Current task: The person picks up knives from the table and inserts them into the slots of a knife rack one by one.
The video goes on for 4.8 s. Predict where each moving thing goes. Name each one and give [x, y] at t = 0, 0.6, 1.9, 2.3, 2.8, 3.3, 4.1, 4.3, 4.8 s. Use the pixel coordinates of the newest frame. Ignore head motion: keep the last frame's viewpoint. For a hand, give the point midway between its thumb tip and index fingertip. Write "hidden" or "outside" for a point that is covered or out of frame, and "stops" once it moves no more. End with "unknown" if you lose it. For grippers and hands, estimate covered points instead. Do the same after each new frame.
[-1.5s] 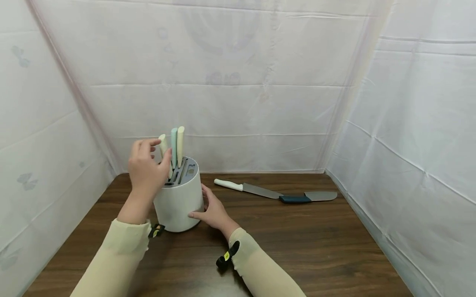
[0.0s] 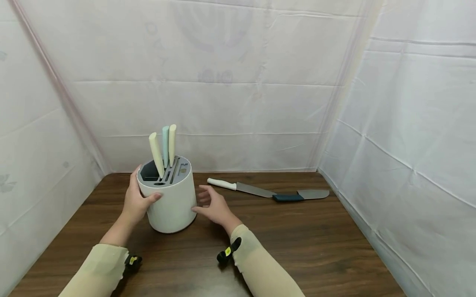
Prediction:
dark teal-handled knife: [300, 196] [300, 196] [300, 196] [299, 196] [300, 198] [298, 194] [287, 184] [281, 183] [260, 183]
right hand: [189, 197] [244, 190] [283, 199] [282, 201] [278, 200] [276, 188] [277, 171] [273, 169] [255, 168]

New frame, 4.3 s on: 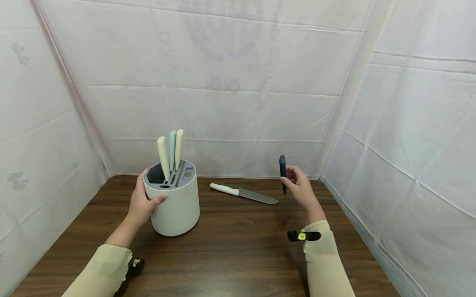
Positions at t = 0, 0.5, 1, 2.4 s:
dark teal-handled knife: [284, 189] [264, 188] [252, 192] [232, 197]
left hand: [151, 181] [151, 181] [141, 169] [232, 172]
right hand: [276, 174] [259, 173] [246, 177] [230, 186]

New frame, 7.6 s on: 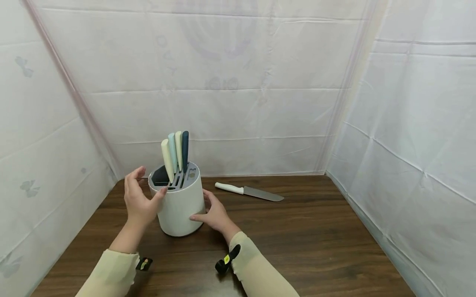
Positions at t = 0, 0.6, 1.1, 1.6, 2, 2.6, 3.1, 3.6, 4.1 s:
left hand: [147, 176] [154, 191] [155, 192] [156, 192] [155, 192] [157, 192] [156, 192] [155, 192] [145, 183]
right hand: [188, 202] [188, 203] [206, 193] [241, 183] [230, 185] [228, 195] [223, 198] [227, 179] [240, 163]

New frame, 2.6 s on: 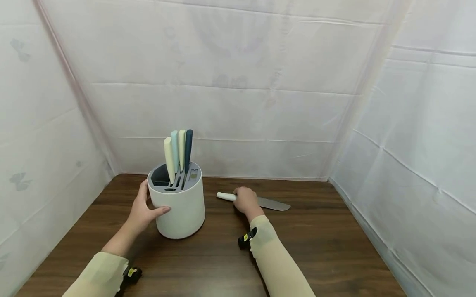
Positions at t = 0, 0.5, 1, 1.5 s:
white-handled knife: [252, 200] [250, 204] [250, 189] [253, 189]
left hand: [156, 192] [155, 192] [153, 191] [144, 182]
right hand: [228, 198] [223, 200] [230, 182] [245, 166]

